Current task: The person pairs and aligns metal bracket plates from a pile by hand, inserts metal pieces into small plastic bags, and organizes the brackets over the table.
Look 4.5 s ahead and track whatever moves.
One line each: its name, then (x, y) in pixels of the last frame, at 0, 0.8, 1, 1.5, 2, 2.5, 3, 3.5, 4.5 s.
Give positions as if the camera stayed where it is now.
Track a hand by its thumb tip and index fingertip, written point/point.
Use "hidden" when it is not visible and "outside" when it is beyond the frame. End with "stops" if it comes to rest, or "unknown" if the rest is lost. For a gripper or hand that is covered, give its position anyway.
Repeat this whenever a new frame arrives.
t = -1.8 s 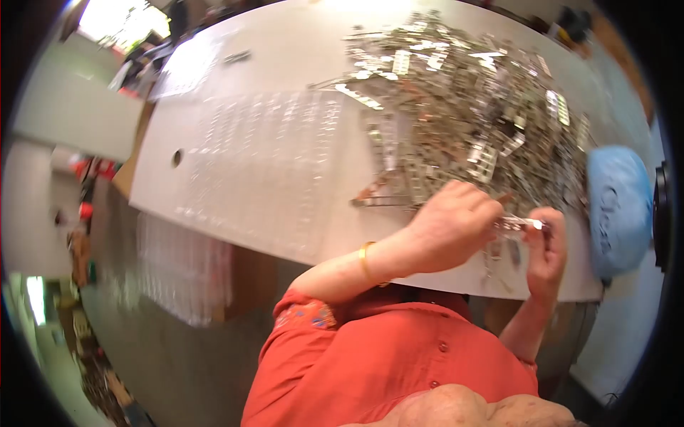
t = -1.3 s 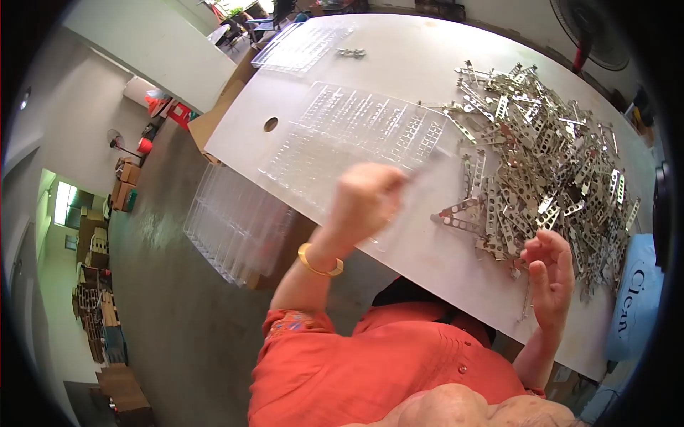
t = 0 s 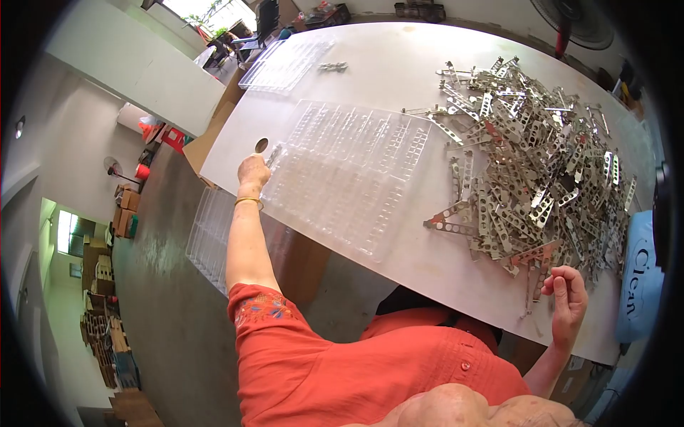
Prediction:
perforated metal bracket pair: (274, 157) (267, 169) (265, 171) (261, 180) stops
left hand: (263, 167)/(264, 166) (259, 157)/(260, 152) (280, 151)/(275, 142) (445, 201)/(455, 194) (518, 349)/(536, 345) (526, 328)/(554, 318) (531, 284)/(562, 249) (529, 263)/(560, 238) (551, 334)/(563, 331)
right hand: (561, 277)/(556, 271) (611, 317)/(611, 311) (619, 345)/(623, 346) unknown

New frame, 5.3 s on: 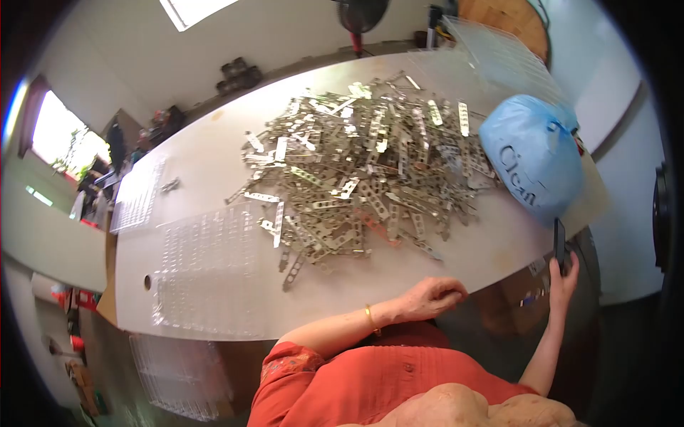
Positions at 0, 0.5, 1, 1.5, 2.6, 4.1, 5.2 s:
black smartphone: (560, 246) (572, 213) (573, 217) (560, 226) stops
perforated metal bracket plate: hidden hidden hidden hidden (296, 245) (324, 225) (325, 225)
left hand: (461, 298)/(467, 297) (456, 300)/(460, 300) (454, 294)/(459, 292) (378, 343)/(402, 352) (293, 264)/(292, 260) (320, 233)/(328, 228) (327, 239)/(321, 230)
right hand: (556, 262)/(572, 251) (565, 214)/(582, 212) (565, 212)/(579, 207) (455, 234)/(448, 227) (319, 254)/(313, 251) (341, 254)/(332, 249) (335, 263)/(336, 254)

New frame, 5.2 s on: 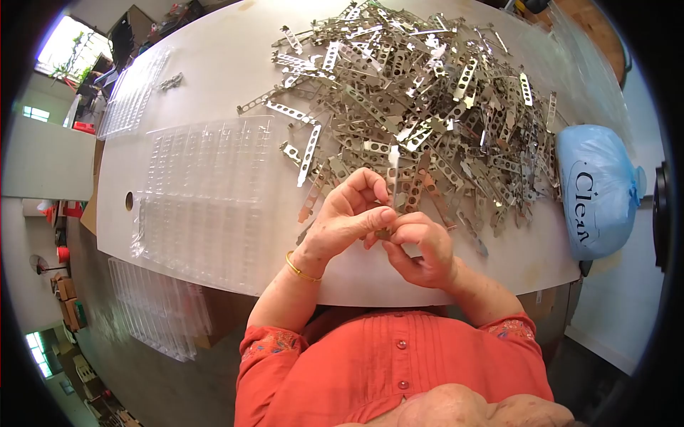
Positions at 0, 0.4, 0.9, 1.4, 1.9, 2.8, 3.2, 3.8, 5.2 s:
perforated metal bracket plate: (391, 190) (382, 190) (358, 199) (366, 197) (386, 210) (385, 211) (386, 214) (394, 210) (395, 212)
perforated metal bracket plate: hidden hidden hidden (418, 191) (418, 197) (456, 203) (443, 203) (415, 207) (414, 206)
left hand: (392, 213)/(382, 193) (387, 204)/(385, 177) (347, 173)/(355, 162) (356, 175)/(369, 173) (381, 198)/(388, 202) (376, 188)/(384, 190) (373, 191)/(380, 185) (387, 195)/(390, 191) (390, 197)/(394, 191)
right hand: (389, 242)/(398, 238) (390, 241)/(400, 242) (412, 195)/(427, 185) (422, 192)/(432, 177) (421, 194)/(431, 180) (463, 195)/(447, 185) (454, 195)/(442, 186) (419, 202)/(422, 195) (417, 205)/(420, 196)

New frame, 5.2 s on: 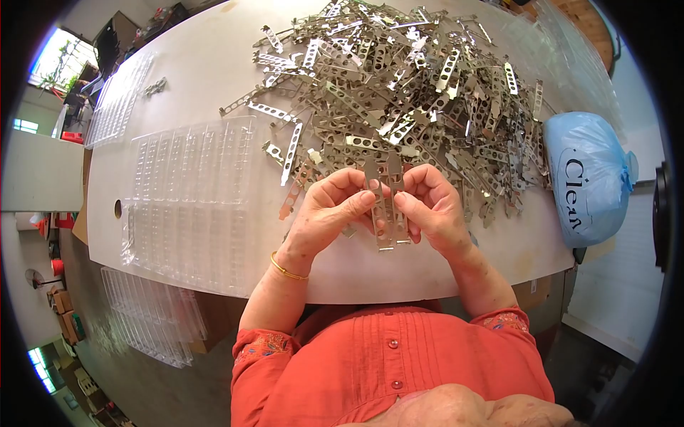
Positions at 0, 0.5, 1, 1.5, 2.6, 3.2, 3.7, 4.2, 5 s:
left hand: (372, 192)/(377, 186) (373, 193)/(381, 192) (372, 193)/(377, 186) (373, 191)/(364, 153) (378, 197)/(371, 157) (377, 197)/(371, 160) (377, 197)/(370, 169) (375, 197)/(368, 173) (366, 191)/(356, 176)

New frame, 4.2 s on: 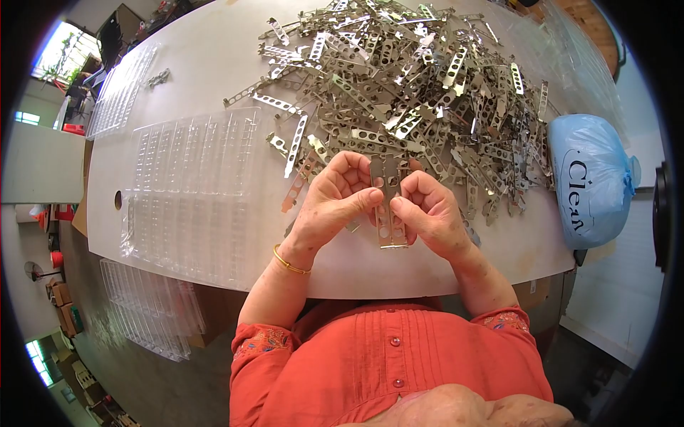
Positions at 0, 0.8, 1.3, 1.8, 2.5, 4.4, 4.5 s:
perforated metal bracket plate: (382, 204) (380, 204) (375, 200) (381, 227) (381, 201) hidden (383, 197)
perforated metal bracket plate: (398, 198) (403, 192) (402, 188) (400, 198) (417, 185) (398, 197) (398, 197)
left hand: (381, 191)/(374, 167) (372, 184)/(362, 169) (370, 180)/(361, 166) (389, 216)/(381, 204) (380, 187)/(374, 190) unknown

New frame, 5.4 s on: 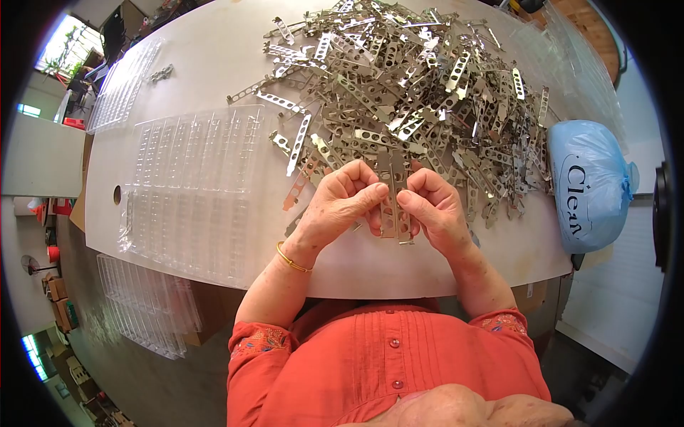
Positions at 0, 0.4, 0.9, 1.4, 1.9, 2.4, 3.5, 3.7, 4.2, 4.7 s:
perforated metal bracket plate: (387, 196) (387, 196) (379, 194) (375, 191) (382, 192) (386, 195) (388, 206) (387, 216) (394, 218) (386, 192)
perforated metal bracket plate: (402, 197) (403, 197) (406, 194) (404, 192) (403, 194) (401, 195) (408, 189) (408, 189) (419, 182) (398, 192)

